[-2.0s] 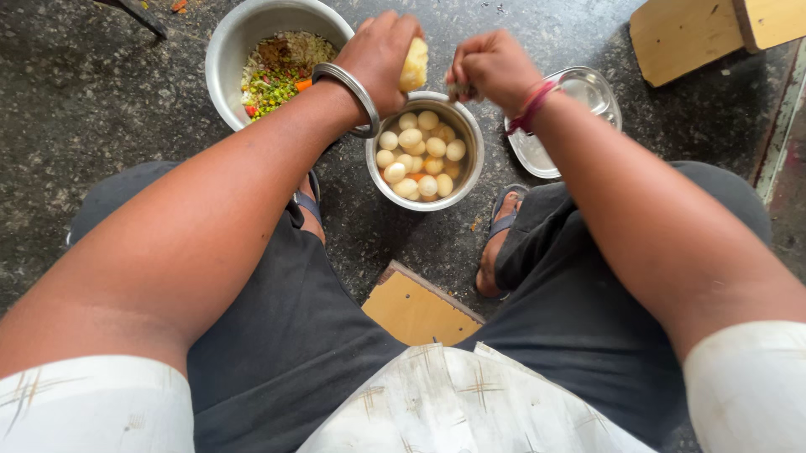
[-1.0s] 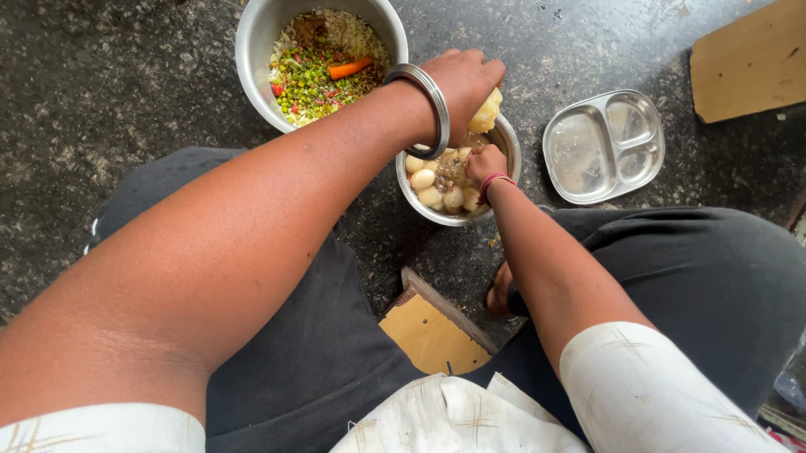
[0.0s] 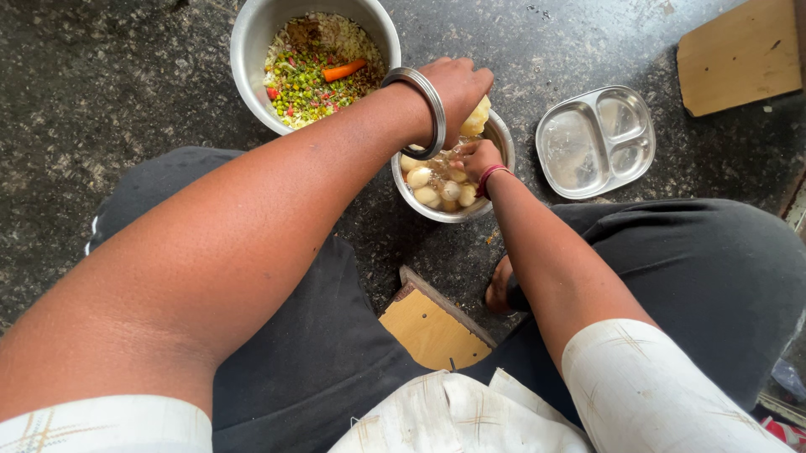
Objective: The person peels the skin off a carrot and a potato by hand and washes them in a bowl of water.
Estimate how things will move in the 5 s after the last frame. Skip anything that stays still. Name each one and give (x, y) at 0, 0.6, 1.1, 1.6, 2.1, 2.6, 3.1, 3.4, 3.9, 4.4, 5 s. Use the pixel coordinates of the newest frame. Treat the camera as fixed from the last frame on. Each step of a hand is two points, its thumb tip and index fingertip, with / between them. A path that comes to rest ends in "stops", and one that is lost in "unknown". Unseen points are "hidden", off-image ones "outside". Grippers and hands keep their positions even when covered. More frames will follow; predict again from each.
large peeled yellow potato: (475, 117) (477, 117) (467, 112) (446, 157) (445, 152) (464, 158) (458, 178) (455, 181) (448, 173) (455, 160) (457, 161)
left hand: (445, 144)/(477, 86) (445, 150)/(477, 89) (450, 139)/(471, 92) (466, 166)/(441, 156) (432, 123)/(441, 140) (451, 150)/(450, 155) (448, 160)/(447, 156) (445, 161)/(445, 159) (441, 164)/(445, 160) (437, 169)/(442, 158) (440, 177)/(441, 160)
right hand: (455, 164)/(459, 157) (470, 154)/(464, 161) (470, 155)/(466, 163) (473, 151)/(467, 152) (475, 131)/(467, 137) (453, 170)/(464, 150) (466, 162)/(463, 156) (462, 149)/(459, 150) (437, 191)/(455, 152) (445, 174)/(454, 148) (444, 166)/(455, 153)

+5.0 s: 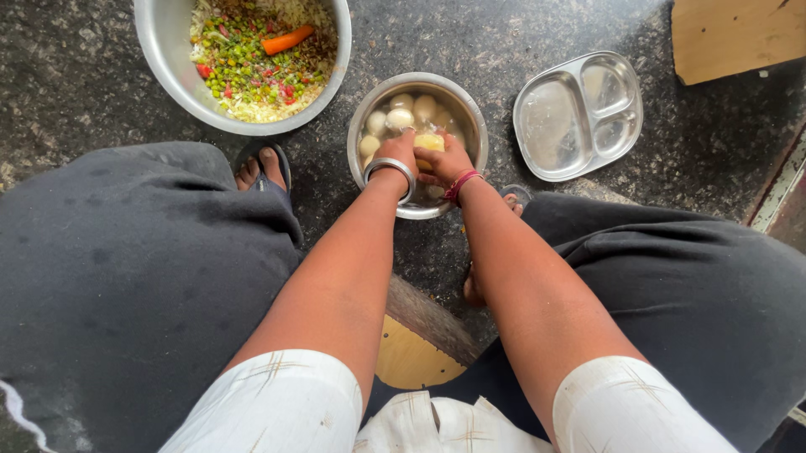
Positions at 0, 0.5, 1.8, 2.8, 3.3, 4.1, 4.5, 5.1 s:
large peeled yellow potato: (429, 142) (430, 144) (427, 155) (426, 160) (433, 144) (444, 166) (384, 150) (156, 82)
left hand: (410, 162)/(410, 141) (418, 154)/(417, 125) (419, 170)/(424, 136) (410, 153)/(420, 138) (410, 154)/(412, 132) (480, 183)/(470, 140) (456, 174)/(458, 86) (437, 177)/(413, 131)
right hand: (415, 150)/(426, 132) (440, 141)/(432, 121) (438, 137)/(438, 128) (431, 129)/(430, 139) (438, 125)/(436, 118) (452, 138)/(446, 143) (393, 114)/(381, 114) (429, 144)/(433, 136)

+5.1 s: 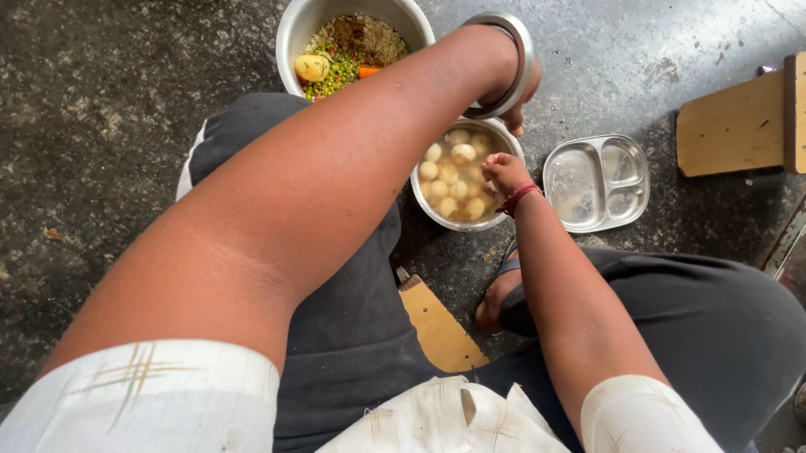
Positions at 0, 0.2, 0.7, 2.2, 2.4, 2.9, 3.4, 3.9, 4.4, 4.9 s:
left hand: (511, 135)/(494, 109) (523, 142)/(507, 116) (519, 134)/(510, 106) (519, 132)/(498, 107) (520, 136)/(502, 110) unknown
right hand: (480, 168)/(485, 162) (479, 166)/(479, 157) (469, 170)/(464, 182) (436, 181)/(433, 158) (426, 185)/(419, 180) (416, 169)/(419, 174) (422, 168)/(422, 160) (425, 161)/(423, 158) (431, 153)/(429, 144) (455, 163)/(451, 157)

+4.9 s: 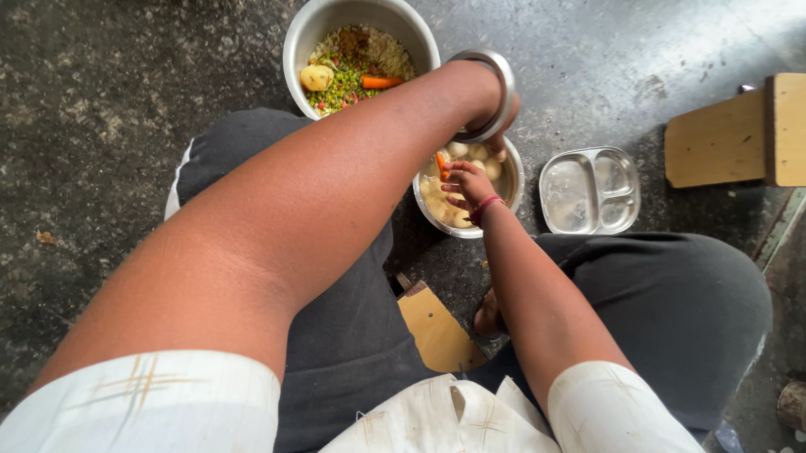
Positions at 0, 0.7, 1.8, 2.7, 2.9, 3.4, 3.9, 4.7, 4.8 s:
small orange carrot: (442, 166) (559, 147) (586, 120) (579, 119) (576, 120) (573, 122) (574, 124) (588, 121) (588, 121)
left hand: (495, 156)/(480, 128) (513, 155)/(517, 130) (565, 108)/(565, 96) (560, 107)/(555, 95) (556, 112)/(548, 100) (554, 117)/(549, 104) (552, 117)/(552, 104) (523, 135)/(522, 128) (522, 135)/(522, 127)
right hand: (450, 176)/(446, 169) (578, 165)/(580, 149) (600, 130)/(596, 115) (585, 136)/(588, 116) (580, 135)/(584, 117) (579, 138)/(580, 118) (580, 141)/(579, 120) (594, 130)/(601, 111) (595, 130)/(602, 112)

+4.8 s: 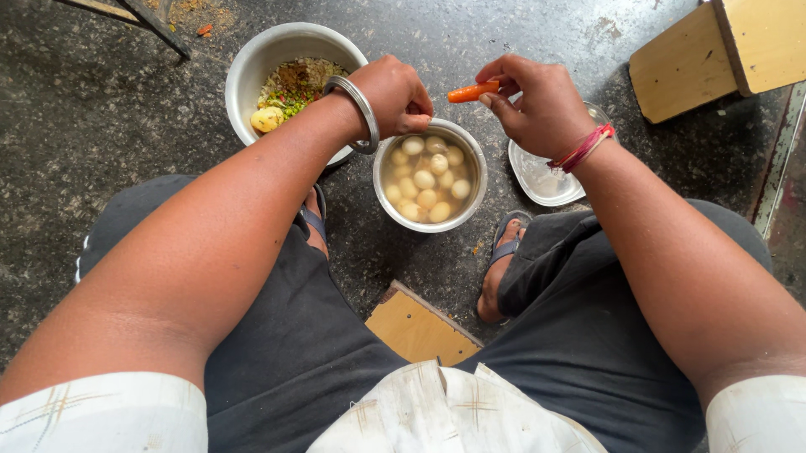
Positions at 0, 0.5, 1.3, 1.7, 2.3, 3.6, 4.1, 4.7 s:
small orange carrot: (472, 92) (472, 93) (471, 94) (471, 95) (459, 108) (461, 79) (462, 83) (462, 89)
left hand: (426, 122)/(426, 113) (426, 121)/(428, 112) (426, 128)/(431, 119) (419, 134)/(427, 128) (439, 135)/(448, 95) (458, 76)/(475, 78) (460, 78)/(476, 86) (452, 88)/(476, 89)
right hand: (482, 99)/(482, 80) (479, 100)/(480, 80) (480, 99)/(480, 80) (479, 99)/(479, 82) (468, 115)/(469, 89) (463, 101)/(468, 53) (472, 94)/(474, 59) (483, 76)/(484, 64)

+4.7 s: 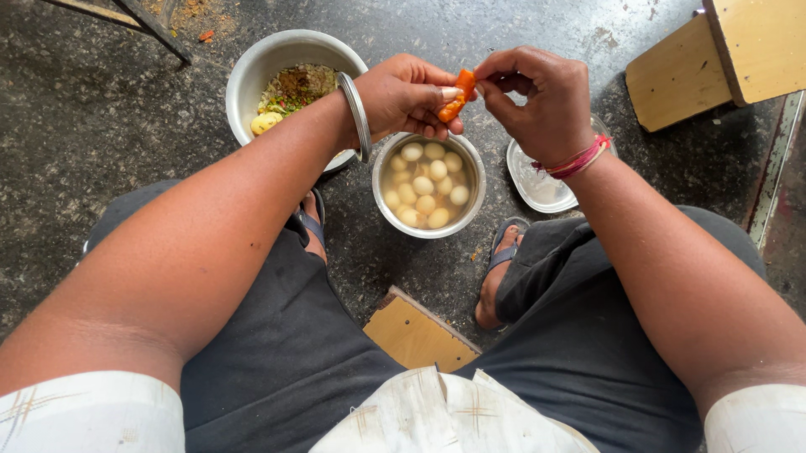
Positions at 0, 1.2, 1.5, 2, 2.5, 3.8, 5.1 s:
right hand: (480, 83)/(481, 71) (462, 118)/(462, 56) (463, 125)/(459, 62) (477, 98)/(473, 73) (476, 100)/(471, 80) (462, 119)/(459, 67) (453, 127)/(453, 67)

